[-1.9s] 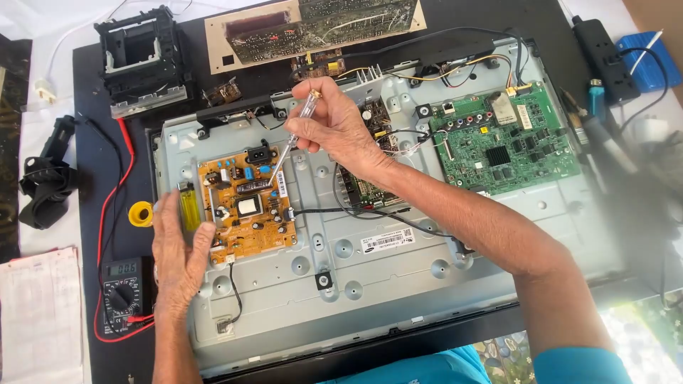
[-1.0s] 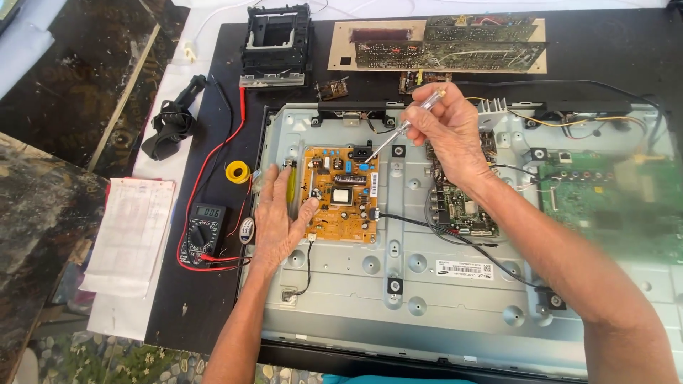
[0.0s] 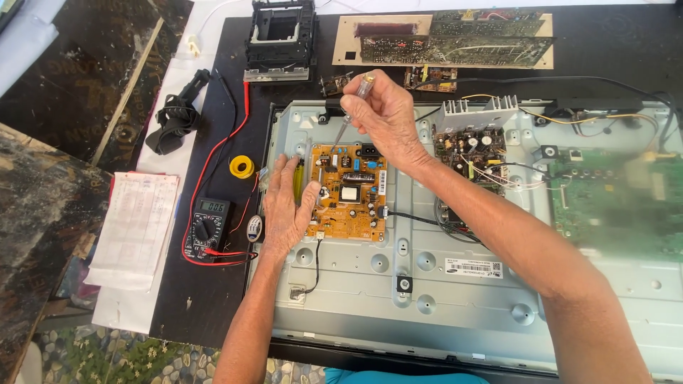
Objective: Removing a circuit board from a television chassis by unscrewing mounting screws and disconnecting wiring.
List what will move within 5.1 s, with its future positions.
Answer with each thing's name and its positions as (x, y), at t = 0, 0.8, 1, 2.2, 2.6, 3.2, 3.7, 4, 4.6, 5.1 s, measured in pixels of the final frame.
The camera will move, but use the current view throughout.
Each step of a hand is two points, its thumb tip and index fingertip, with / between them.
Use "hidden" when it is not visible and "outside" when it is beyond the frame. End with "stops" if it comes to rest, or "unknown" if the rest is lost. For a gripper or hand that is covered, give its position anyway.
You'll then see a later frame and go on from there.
clear-handled tester screwdriver: (353, 110) (364, 107) (355, 113) (319, 116) (307, 116) (297, 123) (295, 122) (294, 119) (295, 115) (300, 107)
yellow lighter: (299, 181) (303, 174) (299, 176) (273, 185) stops
left hand: (314, 186)/(296, 157) (321, 167)/(310, 147) (318, 156)/(320, 142) (310, 144)/(316, 134) (310, 140)/(315, 134) (308, 142)/(313, 137) (308, 143)/(310, 139) (305, 136)/(308, 133) (312, 133)/(307, 138) (308, 135)/(312, 126)
right hand: (345, 99)/(348, 95) (352, 100)/(354, 92) (341, 111)/(344, 104) (307, 117)/(309, 109) (296, 120)/(299, 112) (291, 126)/(289, 119) (290, 125)/(289, 120) (288, 126)/(293, 108) (295, 116)/(283, 102) (310, 101)/(280, 90)

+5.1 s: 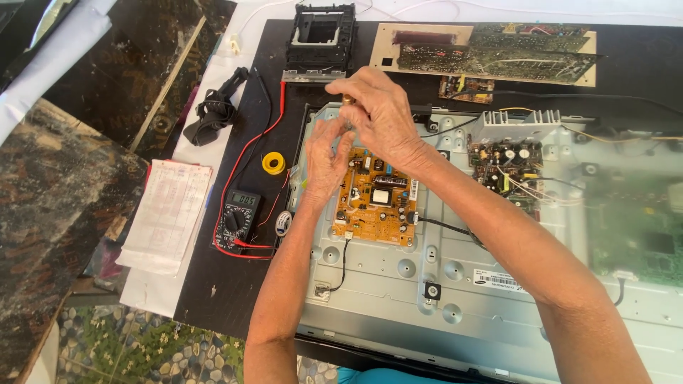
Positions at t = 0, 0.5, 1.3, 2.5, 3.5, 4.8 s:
clear-handled tester screwdriver: (347, 107) (348, 111) (345, 117) (347, 117) (469, 146) (501, 173)
left hand: (350, 134)/(353, 126) (349, 135)/(348, 117) (358, 132)/(350, 138) (348, 149)/(345, 141) (419, 200)/(419, 203) (431, 172)/(439, 161)
right hand: (357, 101)/(330, 88) (351, 92)/(333, 88) (335, 118)/(331, 106) (346, 103)/(335, 100) (479, 130)/(473, 126) (521, 171)/(526, 158)

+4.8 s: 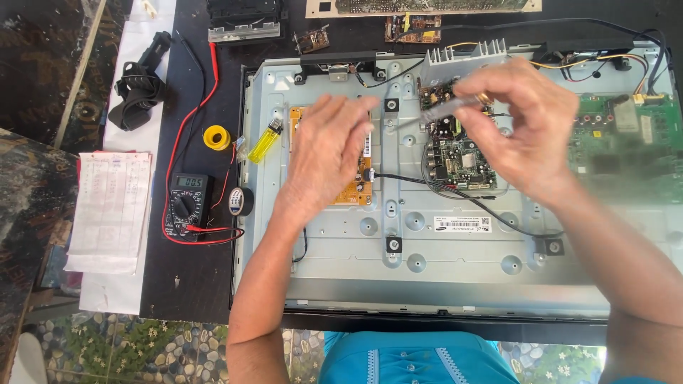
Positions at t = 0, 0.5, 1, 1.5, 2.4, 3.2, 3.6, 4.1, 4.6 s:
clear-handled tester screwdriver: (440, 111) (389, 82) (370, 74) (345, 84) (329, 77) (338, 69) (334, 66) stops
left hand: (367, 120)/(378, 107) (358, 97)/(376, 92) (353, 95)/(358, 93) (333, 107)/(334, 105) (340, 104)/(336, 88) (337, 94)/(340, 97) (351, 90)/(328, 101) stops
right hand: (460, 105)/(464, 90) (397, 75)/(393, 63) (371, 66)/(365, 58) (342, 76)/(332, 73) (334, 69)/(319, 56) (319, 67)/(335, 64) (326, 54)/(327, 44) stops

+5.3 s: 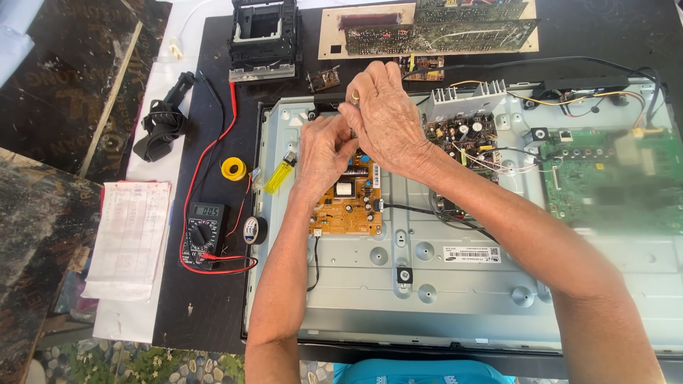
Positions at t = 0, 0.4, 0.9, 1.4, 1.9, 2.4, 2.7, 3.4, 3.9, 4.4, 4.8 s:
clear-handled tester screwdriver: (353, 108) (347, 111) (346, 102) (347, 110) (334, 108) (342, 112) (351, 116) (356, 116) (354, 117) (357, 116) (350, 119)
right hand: (345, 101)/(354, 100) (335, 116)/(343, 106) (340, 110)/(342, 99) (353, 120)/(336, 97) (337, 118)/(345, 107) (339, 111)/(341, 107) (345, 113)/(346, 108) (344, 117)/(355, 105) (350, 120)/(350, 111) (352, 118)/(351, 112) (346, 114)/(347, 114)

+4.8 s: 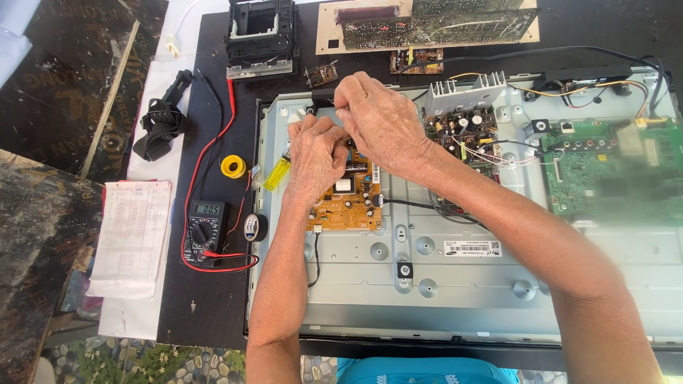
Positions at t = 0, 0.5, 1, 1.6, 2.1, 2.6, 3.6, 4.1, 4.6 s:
clear-handled tester screwdriver: (346, 115) (359, 106) hidden hidden hidden (340, 119) (342, 113) (356, 122) (382, 118)
left hand: (338, 147)/(345, 145) (340, 147)/(343, 146) (343, 145)/(346, 144) (356, 138)/(345, 145) (352, 137)/(344, 146) (347, 134)/(345, 146) (353, 134)/(345, 143) (362, 136)/(347, 140) (361, 136)/(371, 131)
right hand: (341, 110)/(342, 111) (352, 105)/(354, 91) (337, 110)/(344, 108) (345, 114)/(346, 106) (344, 122)/(340, 110) (329, 124)/(326, 99) (334, 119)/(340, 111) (345, 123)/(346, 122) (371, 117)/(375, 117)

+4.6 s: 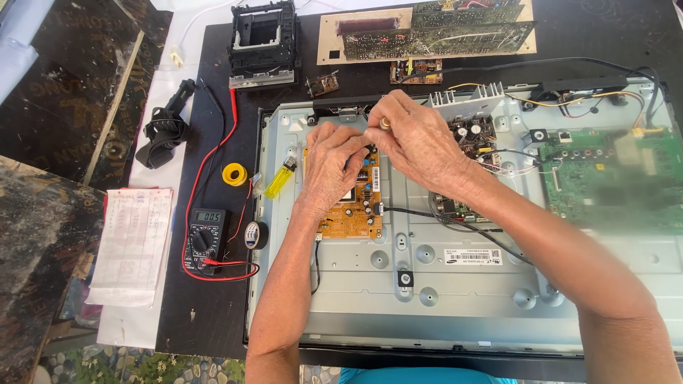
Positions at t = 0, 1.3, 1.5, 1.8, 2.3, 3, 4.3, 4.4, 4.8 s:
clear-handled tester screwdriver: (382, 128) (380, 130) (385, 126) (380, 135) (385, 128) (375, 117) (373, 112) (373, 111) (371, 104)
left hand: (362, 145)/(372, 141) (370, 147)/(371, 148) (373, 145)/(376, 147) (375, 143)/(373, 151) (380, 142)/(373, 145) (386, 136)/(370, 139) (376, 132)/(379, 123) (387, 136)/(380, 140) (378, 129)/(374, 133)
right hand: (371, 127)/(376, 127) (365, 132)/(376, 128) (368, 128)/(380, 122) (365, 144)/(371, 137) (367, 140)/(371, 124) (371, 116)/(376, 103) (383, 123)/(365, 100) (364, 120)/(368, 109) (355, 112)/(347, 87)

